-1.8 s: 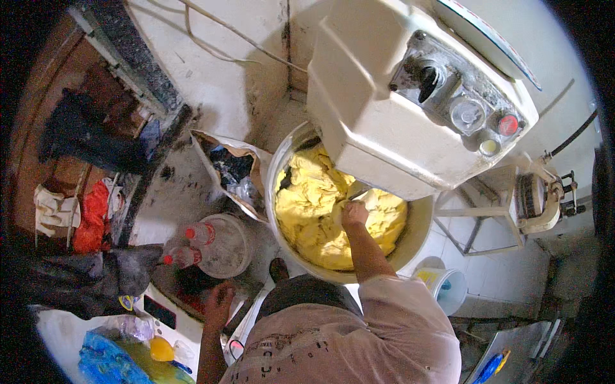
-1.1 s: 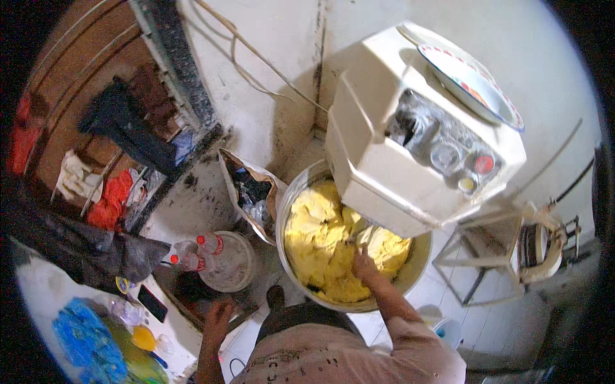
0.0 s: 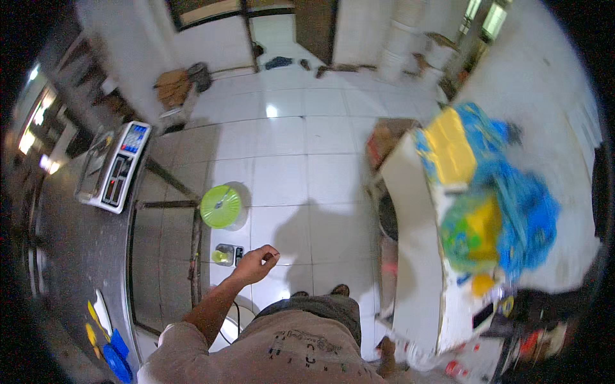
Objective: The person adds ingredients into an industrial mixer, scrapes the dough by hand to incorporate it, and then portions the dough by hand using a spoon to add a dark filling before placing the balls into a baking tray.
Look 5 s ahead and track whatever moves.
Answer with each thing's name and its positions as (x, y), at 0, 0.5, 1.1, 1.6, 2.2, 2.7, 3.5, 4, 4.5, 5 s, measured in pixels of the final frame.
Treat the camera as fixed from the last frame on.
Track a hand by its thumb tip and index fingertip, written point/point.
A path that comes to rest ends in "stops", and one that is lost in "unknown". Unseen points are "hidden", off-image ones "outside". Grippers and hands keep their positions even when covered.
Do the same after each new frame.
left hand: (278, 258)/(275, 256) (255, 164)/(254, 165) (181, 100)/(181, 103) (141, 102)/(142, 106) (92, 137)/(90, 142) (75, 152)/(76, 156) (52, 165)/(53, 166) (44, 184)/(44, 187) (38, 183)/(37, 185) (34, 191)/(33, 192)
right hand: (378, 342)/(378, 342) (384, 193)/(386, 193) (246, 119)/(244, 110) (224, 93)/(223, 93) (155, 124)/(154, 125) (116, 133)/(117, 132) (93, 147)/(95, 145) (61, 167)/(62, 168) (59, 167)/(60, 167) (39, 185)/(40, 186)

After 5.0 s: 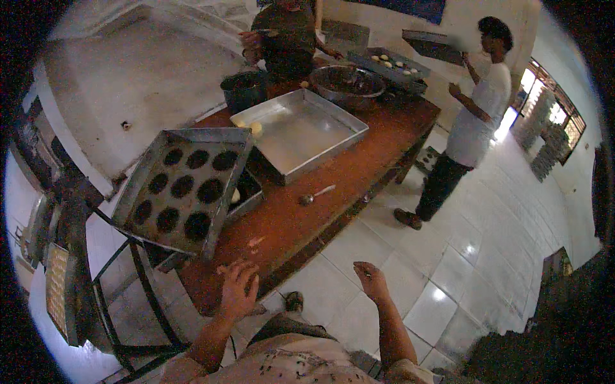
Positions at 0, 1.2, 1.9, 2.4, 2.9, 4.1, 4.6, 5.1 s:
metal spoon: (316, 195) (316, 195) (316, 195) (310, 159) (330, 135) hidden (330, 81) (304, 154)
pale yellow dough ball: (242, 127) (237, 141) (282, 140) (261, 199) (326, 152) (304, 161) (294, 154) (290, 159)
left hand: (257, 281)/(257, 269) (252, 135)/(245, 130) (321, 179)/(319, 168) (259, 208)/(264, 209) (322, 162)/(324, 164) (308, 170)/(299, 170) (296, 157)/(282, 156) (287, 170)/(285, 172)
right hand: (357, 270)/(357, 266) (331, 215)/(318, 206) (327, 191)/(322, 188) (316, 162)/(310, 162) (340, 144)/(335, 145) (331, 106)/(331, 105) (337, 88)/(331, 88) (314, 162)/(303, 162)

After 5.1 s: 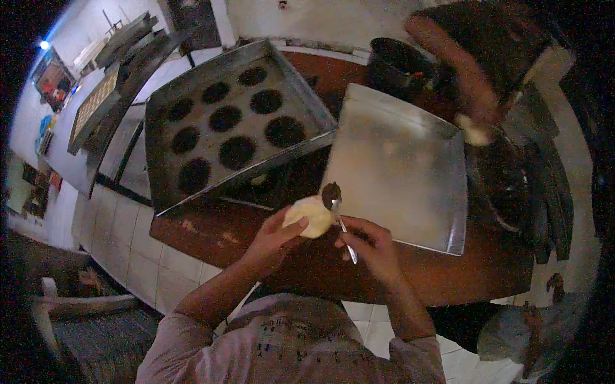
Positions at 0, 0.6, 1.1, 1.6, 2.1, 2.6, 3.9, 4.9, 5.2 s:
metal spoon: (340, 221) (331, 247) (321, 276) stops
pale yellow dough ball: (308, 217) (262, 214) (297, 240) (261, 238) (260, 245) (272, 244) (247, 218) (222, 184) (221, 186)
left hand: (304, 216)/(310, 209) (260, 239)/(265, 207) (300, 253)/(298, 219) (265, 227)/(276, 224) (269, 237)/(278, 235) (273, 227)/(289, 231) (266, 209)/(252, 189) (220, 188)/(224, 166) (215, 204)/(223, 182)
right hand: (343, 236)/(338, 220) (318, 269)/(321, 244) (306, 245)/(310, 224) (277, 240)/(279, 227) (272, 237)/(272, 229) (282, 235)/(276, 223) (259, 234)/(231, 205) (433, 272)/(441, 265) (425, 273)/(434, 266)

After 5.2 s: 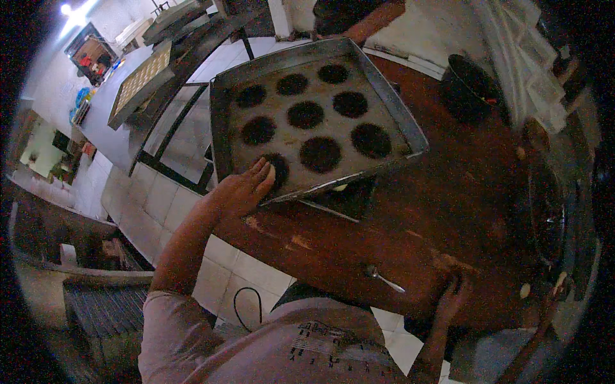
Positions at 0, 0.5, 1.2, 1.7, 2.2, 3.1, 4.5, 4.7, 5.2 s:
metal spoon: (384, 279) (384, 279) (384, 279) (384, 279) (384, 279) (552, 211) (519, 194) (512, 177) (533, 203)
pale yellow dough ball: (269, 174) (264, 166) (337, 136) stops
pale yellow dough ball: (525, 291) (525, 291) (525, 291) (521, 279) (365, 215) (412, 224) (396, 223) (400, 230) (387, 232)
left hand: (259, 191)/(269, 170) (267, 177)/(273, 162) (346, 256)/(353, 250) (374, 257)/(377, 249) (362, 226)/(360, 207) (408, 216)/(405, 212) (387, 229)/(389, 209) (390, 230)/(391, 216) (376, 238)/(376, 225)
right hand: (454, 278)/(463, 272) (447, 274)/(456, 269) (458, 274)/(463, 271) (511, 282)/(519, 283) (405, 247)/(404, 240) (533, 216)/(534, 211) (510, 190)/(509, 189) (497, 173)/(499, 172) (518, 205)/(520, 203)

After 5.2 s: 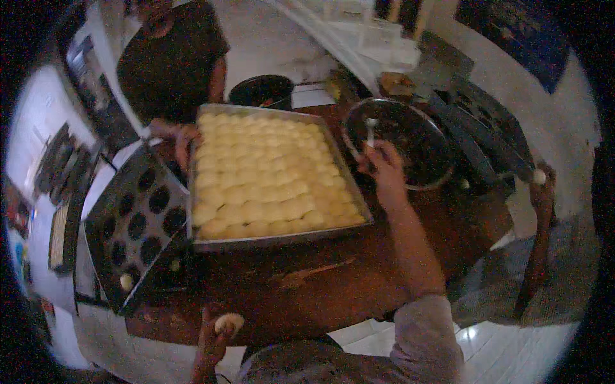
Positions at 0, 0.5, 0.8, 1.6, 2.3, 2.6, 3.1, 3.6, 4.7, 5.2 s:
metal spoon: (371, 136) (224, 285) (212, 289) (245, 291) (268, 292) stops
pale yellow dough ball: (127, 282) (127, 282) (127, 282) (127, 282) (127, 282) (127, 282) (127, 282) (127, 282) (127, 282) (113, 267)
pale yellow dough ball: (229, 324) (207, 285) (158, 278) (200, 283) (186, 280) (185, 275) (184, 279) (187, 291) (180, 279) (87, 225)
left hand: (233, 333)/(229, 318) (225, 294)/(228, 282) (177, 285)/(182, 275) (216, 302)/(211, 268) (210, 269)/(219, 264) (194, 260)/(216, 258) (202, 267)/(221, 267) (199, 262)/(226, 271) (221, 273)/(212, 259) (114, 274)/(105, 260)
right hand: (367, 156)/(368, 151) (226, 303)/(217, 288) (210, 299)/(207, 284) (233, 297)/(228, 260) (221, 278)/(215, 261) (218, 275)/(217, 264) (218, 275)/(220, 268) (224, 293)/(214, 279) (201, 294)/(183, 269) (127, 220)/(122, 192)

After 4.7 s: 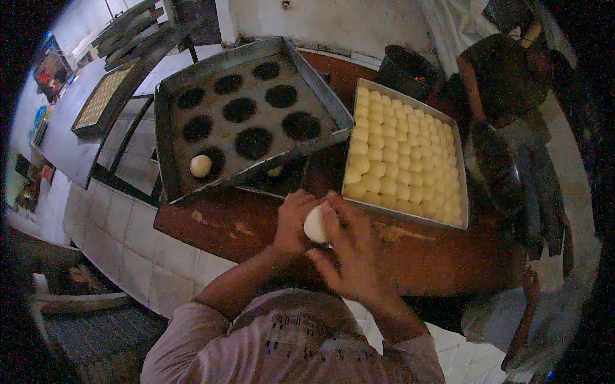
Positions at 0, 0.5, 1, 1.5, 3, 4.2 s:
metal spoon: (337, 251) (337, 251) (337, 251) (337, 251) (434, 175) (500, 165)
pale yellow dough ball: (320, 224) (227, 112) (234, 129) (248, 138) (275, 138) (275, 138)
pale yellow dough ball: (355, 191) (355, 191) (355, 191) (355, 191) (357, 188) (317, 221)
left hand: (322, 221)/(320, 204) (194, 177)/(187, 155) (235, 150)/(250, 124) (250, 153)/(263, 133) (351, 196)/(357, 193) (315, 215)/(311, 195)
right hand: (320, 243)/(321, 212) (262, 126)/(273, 91) (310, 162)/(310, 143) (341, 264)/(347, 241) (426, 190)/(424, 185) (495, 174)/(497, 166)

